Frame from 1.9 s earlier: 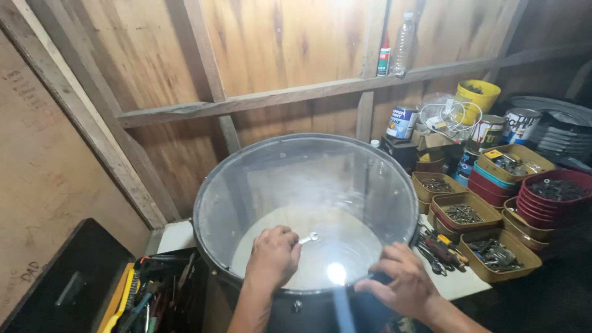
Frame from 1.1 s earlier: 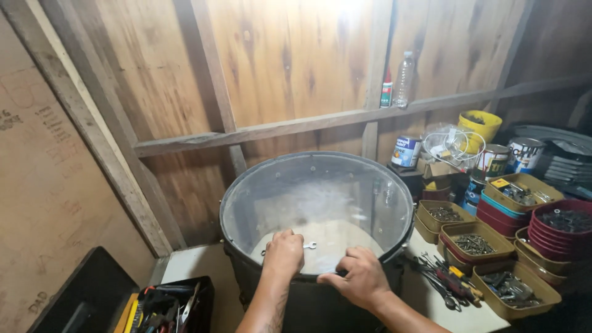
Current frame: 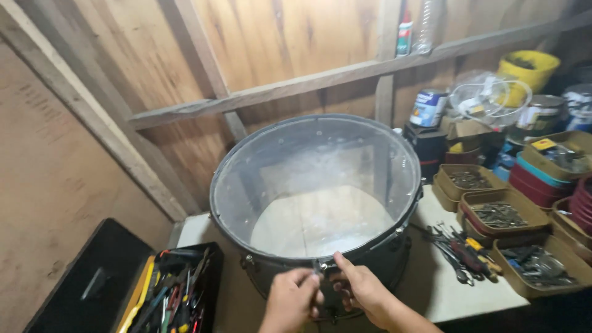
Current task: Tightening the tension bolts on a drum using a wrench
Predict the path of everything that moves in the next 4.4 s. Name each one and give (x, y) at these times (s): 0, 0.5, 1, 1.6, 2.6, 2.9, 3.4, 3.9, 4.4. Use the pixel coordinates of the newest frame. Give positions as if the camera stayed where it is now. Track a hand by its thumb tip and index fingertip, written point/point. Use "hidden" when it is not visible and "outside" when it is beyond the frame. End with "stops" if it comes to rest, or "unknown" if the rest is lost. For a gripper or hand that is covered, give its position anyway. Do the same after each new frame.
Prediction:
black drum with clear head: (316, 205) (330, 197) (336, 198) (328, 198) (326, 203) stops
small silver wrench: (314, 276) (340, 293) (317, 285) (336, 288) (334, 291) (313, 278) (332, 291) (313, 279) (332, 291)
left hand: (318, 276)/(327, 280) (335, 273)/(341, 282) (318, 282)/(326, 295) (332, 273)/(337, 282) (331, 274)/(338, 278) (316, 275)/(325, 284) (330, 282)/(338, 283) (314, 278)/(324, 284) (330, 278)/(337, 282)
right hand: (336, 252)/(327, 281) (347, 241)/(337, 284) (347, 246)/(328, 286) (343, 247)/(348, 286) (345, 246)/(339, 283) (347, 245)/(322, 283) (344, 247)/(327, 280) (346, 245)/(320, 284) (343, 247)/(324, 285)

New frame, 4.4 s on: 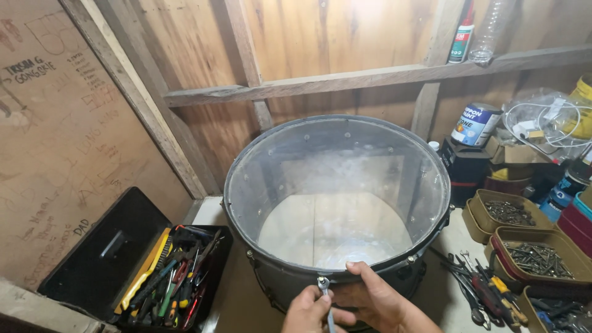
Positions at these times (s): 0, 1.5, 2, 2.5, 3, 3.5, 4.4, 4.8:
small silver wrench: (328, 306) (323, 305) (312, 301) (320, 305) (311, 302) (322, 304) (314, 302) (333, 303)
left hand: (328, 292)/(336, 298) (329, 289)/(329, 298) (319, 293)/(323, 301) (326, 288)/(330, 292) (317, 293)/(324, 303) (326, 286)/(331, 294) (316, 295)/(323, 300) (328, 288)/(335, 295)
right hand: (347, 264)/(320, 299) (352, 266)/(317, 294) (352, 265)/(321, 293) (350, 265)/(315, 293) (349, 266)/(316, 293) (348, 264)/(317, 295) (349, 265)/(321, 293) (344, 266)/(335, 302)

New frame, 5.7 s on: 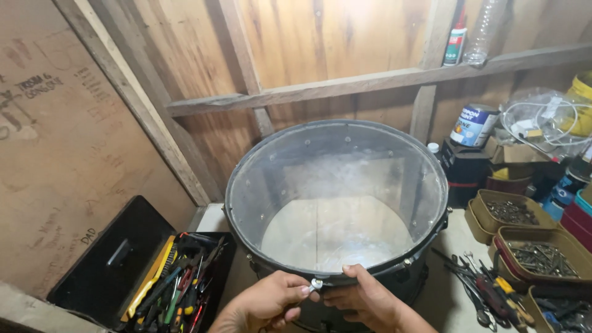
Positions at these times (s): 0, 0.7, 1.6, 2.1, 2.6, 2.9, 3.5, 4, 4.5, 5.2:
black drum with clear head: (336, 218) (335, 217) (326, 213) (323, 209) (334, 213) (331, 215) (332, 217) stops
small silver wrench: (309, 290) (324, 305) hidden hidden (230, 254) (222, 242) (329, 303) (346, 312) (343, 309) (341, 307)
left hand: (309, 288)/(317, 299) (327, 292)/(334, 298) unknown
right hand: (348, 265)/(319, 296) (348, 267)/(318, 299) (392, 314)/(385, 299) (417, 229)/(420, 254) (398, 256)/(397, 287) (372, 258)/(365, 292) (368, 264)/(345, 301) (374, 255)/(342, 303) (370, 265)/(341, 300) (368, 265)/(339, 296)

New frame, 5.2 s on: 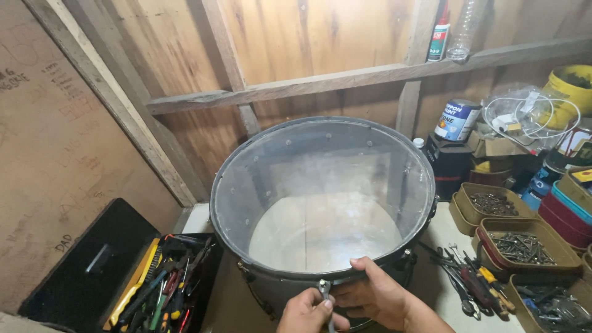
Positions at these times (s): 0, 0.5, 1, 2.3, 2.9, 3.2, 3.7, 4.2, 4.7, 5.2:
small silver wrench: (328, 305) (312, 292) (327, 305) (316, 293) (327, 304) (317, 294) (322, 300) (317, 293) (322, 301) (312, 291)
left hand: (332, 298)/(331, 309) (314, 290)/(318, 303) (330, 296)/(332, 306) (319, 293)/(328, 303) (330, 299)/(337, 308) (320, 294)/(331, 302) (326, 300)/(329, 306) (320, 295)/(331, 299) (327, 298)/(331, 306) (316, 292)/(326, 304)

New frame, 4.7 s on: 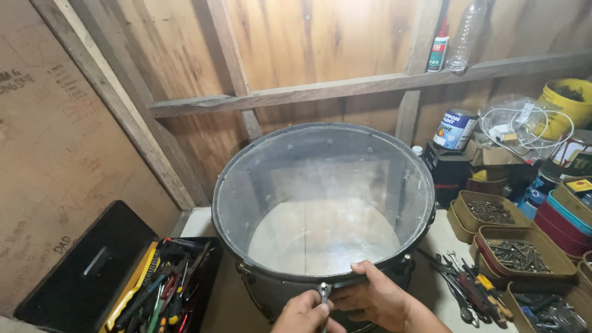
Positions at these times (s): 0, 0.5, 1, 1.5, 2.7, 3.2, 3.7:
small silver wrench: (325, 306) (315, 295) (325, 307) (311, 293) (314, 296) (319, 301) (320, 303)
left hand: (330, 303)/(333, 311) (318, 297)/(328, 309) (328, 298)/(339, 301) (315, 293)/(321, 309) (317, 296)/(317, 311) (321, 302)/(321, 305) (325, 294)/(330, 302)

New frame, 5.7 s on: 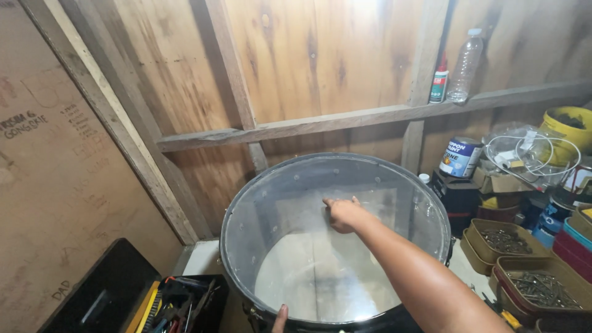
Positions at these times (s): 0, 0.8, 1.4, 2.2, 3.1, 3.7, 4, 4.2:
black drum with clear head: hidden (331, 254) (339, 260) stops
small silver wrench: hidden (246, 322) (219, 281) outside outside outside outside outside
right hand: (335, 218)/(326, 201) (453, 245)/(462, 264) (435, 280)/(441, 297) (378, 319)/outside (379, 308)/outside (379, 310)/outside (378, 309)/outside (378, 309)/outside

